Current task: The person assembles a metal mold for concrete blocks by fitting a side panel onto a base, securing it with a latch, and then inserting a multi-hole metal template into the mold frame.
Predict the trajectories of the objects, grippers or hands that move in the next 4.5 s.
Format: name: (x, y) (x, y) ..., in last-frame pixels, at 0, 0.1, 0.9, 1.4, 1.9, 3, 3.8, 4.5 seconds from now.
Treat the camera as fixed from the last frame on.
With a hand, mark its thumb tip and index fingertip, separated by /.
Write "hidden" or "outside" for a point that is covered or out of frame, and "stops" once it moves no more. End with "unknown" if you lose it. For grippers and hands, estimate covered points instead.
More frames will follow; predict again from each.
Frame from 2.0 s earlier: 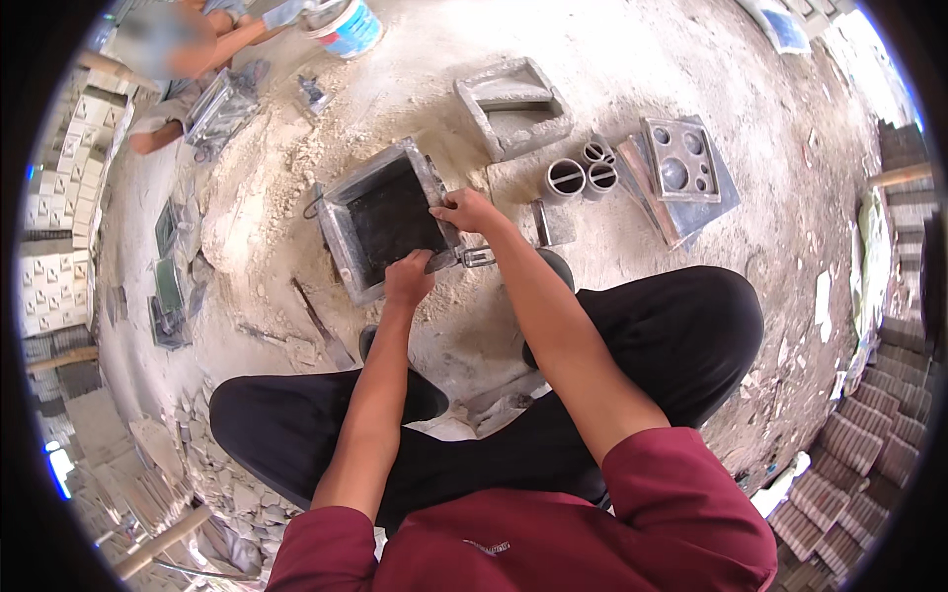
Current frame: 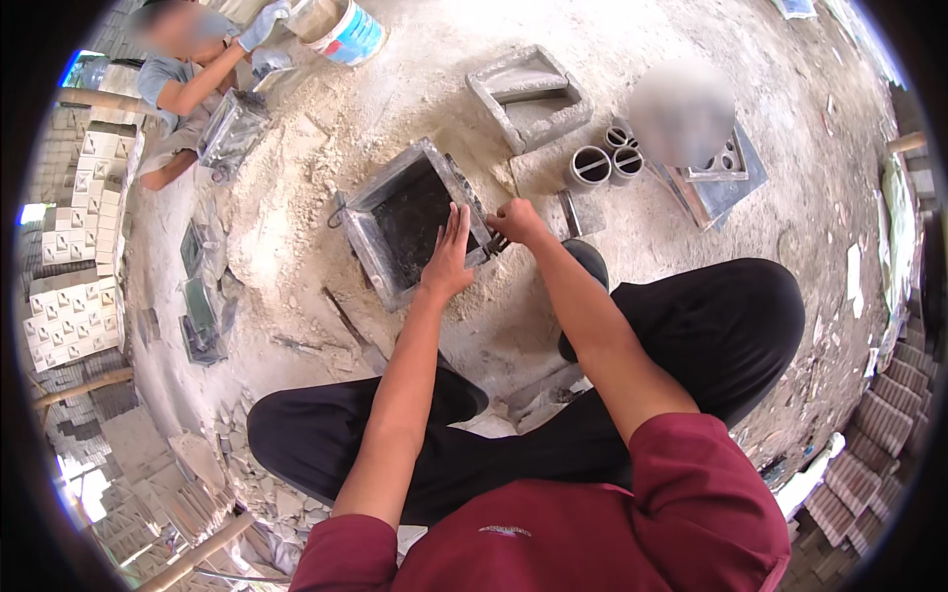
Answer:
left hand: (473, 262)/(465, 203) (475, 261)/(468, 203) (471, 261)/(467, 205) (471, 267)/(473, 240) (481, 259)/(478, 243) (472, 255)/(491, 214) (510, 253)/(461, 203) (491, 248)/(466, 225)
right hand: (489, 217)/(500, 220) (496, 214)/(506, 218) (503, 184)/(509, 199) (461, 214)/(465, 178) (495, 199)/(499, 203) (510, 266)/(507, 249) (511, 247)/(499, 229) (514, 252)/(511, 225)

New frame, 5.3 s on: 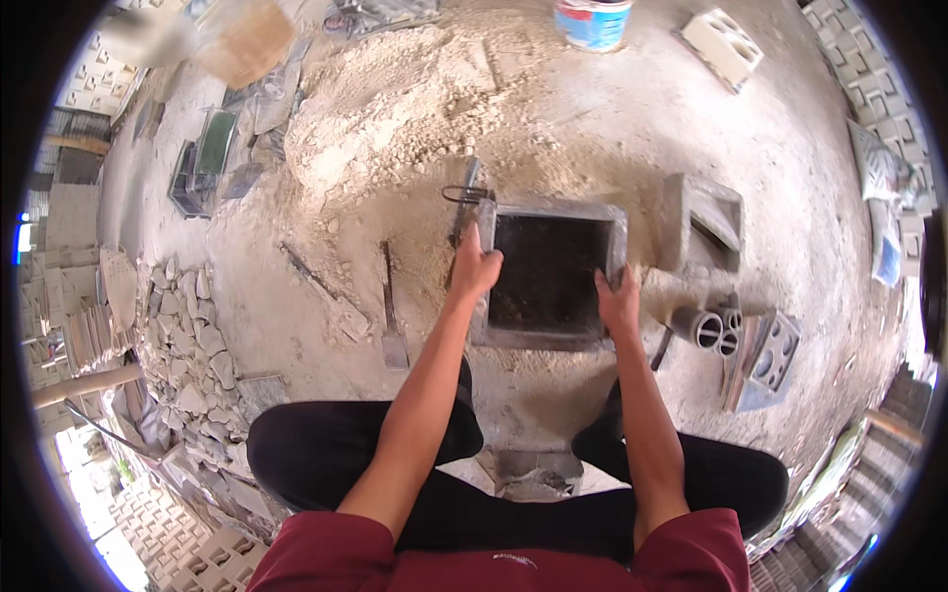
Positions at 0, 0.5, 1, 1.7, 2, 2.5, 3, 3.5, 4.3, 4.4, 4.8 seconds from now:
square metal mold box with latches: (548, 274) (548, 277) (545, 282) (531, 262) (544, 270) stops
left hand: (492, 251)/(468, 219) (449, 183)/(455, 179) (462, 198)/(472, 203) (493, 263)/(453, 241) (520, 273)/(488, 243) (594, 329)/(607, 291) (590, 339)/(606, 293) (588, 338)/(605, 296) (748, 347)/(745, 326) (749, 356)/(744, 334) (744, 342)/(744, 323)
right hand: (596, 270)/(613, 262) (608, 238)/(621, 224) (604, 242)/(614, 235) (609, 264)/(599, 256) (617, 291)/(627, 274) (610, 334)/(613, 325) (611, 317)/(617, 311) (632, 320)/(634, 316) (765, 360)/(771, 361) (765, 372)/(772, 372) (773, 366)/(773, 365)

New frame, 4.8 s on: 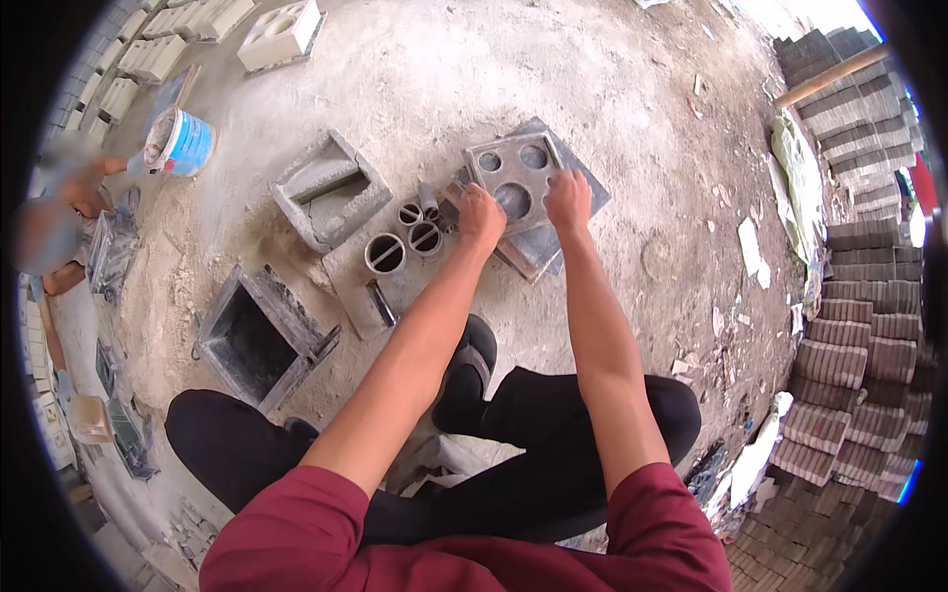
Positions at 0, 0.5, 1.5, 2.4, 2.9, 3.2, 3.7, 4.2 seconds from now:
metal template plate with round holes: (517, 179) (515, 192) (244, 340) (246, 341) (245, 344) (248, 343) (258, 348) (272, 335)
left hand: (494, 204)/(474, 192) (490, 209)/(476, 203) (241, 366)/(237, 363) (239, 369)/(236, 366) (235, 367)/(230, 365) (242, 362)/(243, 363) (232, 348)/(231, 340) (275, 348)/(268, 337)
right hand: (555, 187)/(557, 185) (562, 204)/(568, 205) (272, 312)/(286, 303) (278, 317)/(285, 311) (279, 318)/(285, 315) (278, 315)/(284, 313) (277, 322)/(276, 316) (303, 336)/(291, 325)

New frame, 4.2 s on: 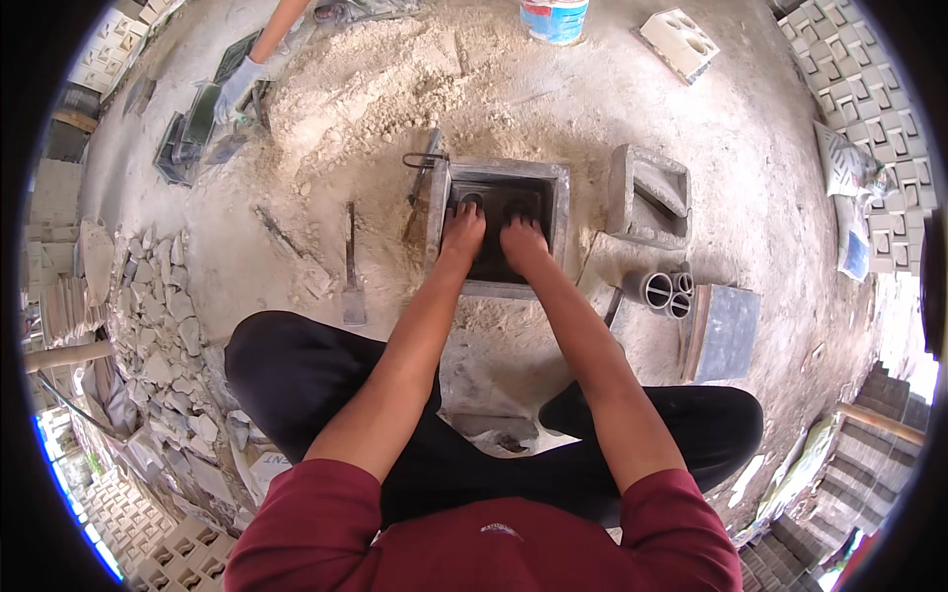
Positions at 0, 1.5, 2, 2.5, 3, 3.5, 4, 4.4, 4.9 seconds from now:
metal template plate with round holes: (496, 225) (497, 222) (506, 204) (642, 216) (658, 200) stops
left hand: (475, 231)/(477, 216) (476, 227)/(473, 200) (485, 202)/(482, 174) (575, 199)/(572, 180) (581, 218)/(581, 199) (554, 274)/(527, 235) stops
right hand: (514, 251)/(511, 232) (519, 257)/(521, 217) (528, 238)/(533, 192) (618, 236)/(652, 223) (637, 215)/(657, 217) (548, 306)/(554, 287) (566, 282)/(565, 280) (566, 280)/(558, 286) (569, 288)/(560, 285)

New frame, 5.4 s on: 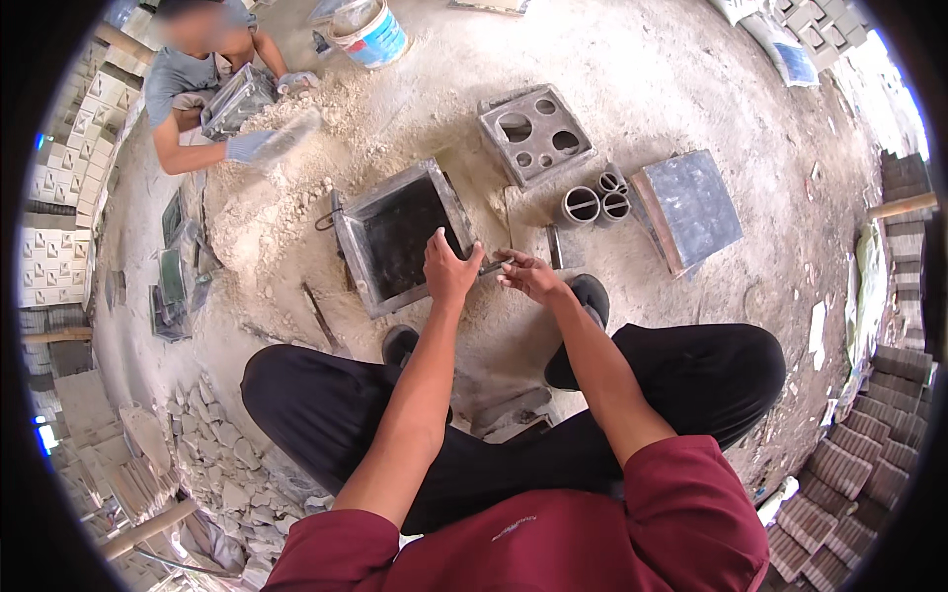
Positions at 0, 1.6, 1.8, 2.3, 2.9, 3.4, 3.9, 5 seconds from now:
square metal mold box with latches: (406, 237) (403, 236) (396, 237) (399, 240) (388, 239) (376, 230) (385, 229) (378, 228)
left hand: (477, 245)/(440, 228) (396, 241)/(387, 232) (354, 259)/(341, 260) (361, 261)/(360, 270) (335, 235)/(331, 212) (340, 246)/(348, 229) (353, 241)/(358, 227) (348, 242)/(347, 232)
right hand: (505, 267)/(498, 251) (496, 249)/(506, 265) (493, 246)/(499, 263) (496, 238)/(496, 255) (440, 226)/(468, 197) (446, 229)/(475, 202) stops

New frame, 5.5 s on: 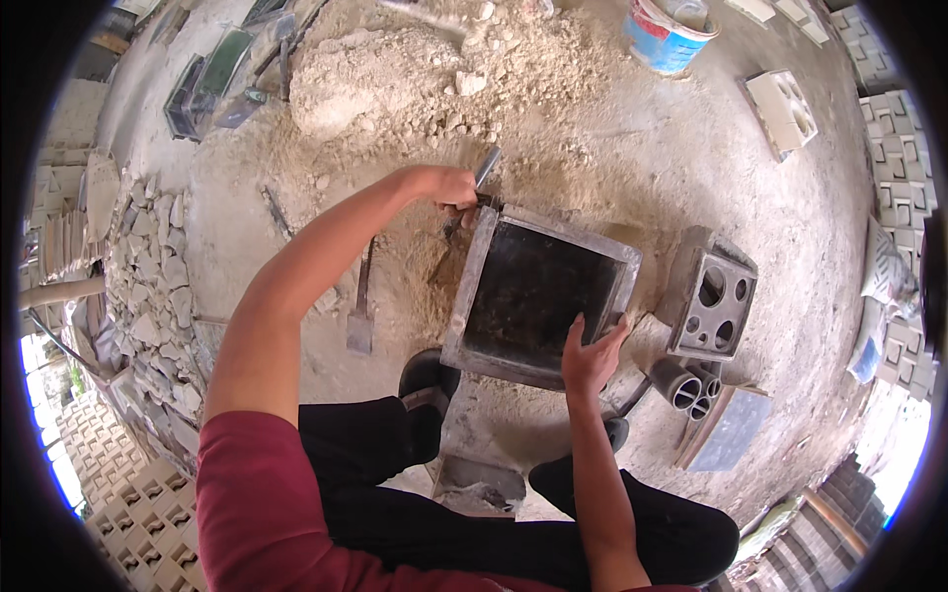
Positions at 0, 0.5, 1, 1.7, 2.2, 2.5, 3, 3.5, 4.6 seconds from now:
left hand: (471, 208)/(467, 216) (459, 214)/(464, 199) (460, 200)/(467, 191) (472, 196)/(474, 183) (464, 196)/(483, 180) (455, 198)/(464, 190) (468, 200)/(466, 199) (458, 212)/(471, 203) (498, 256)/(482, 251)

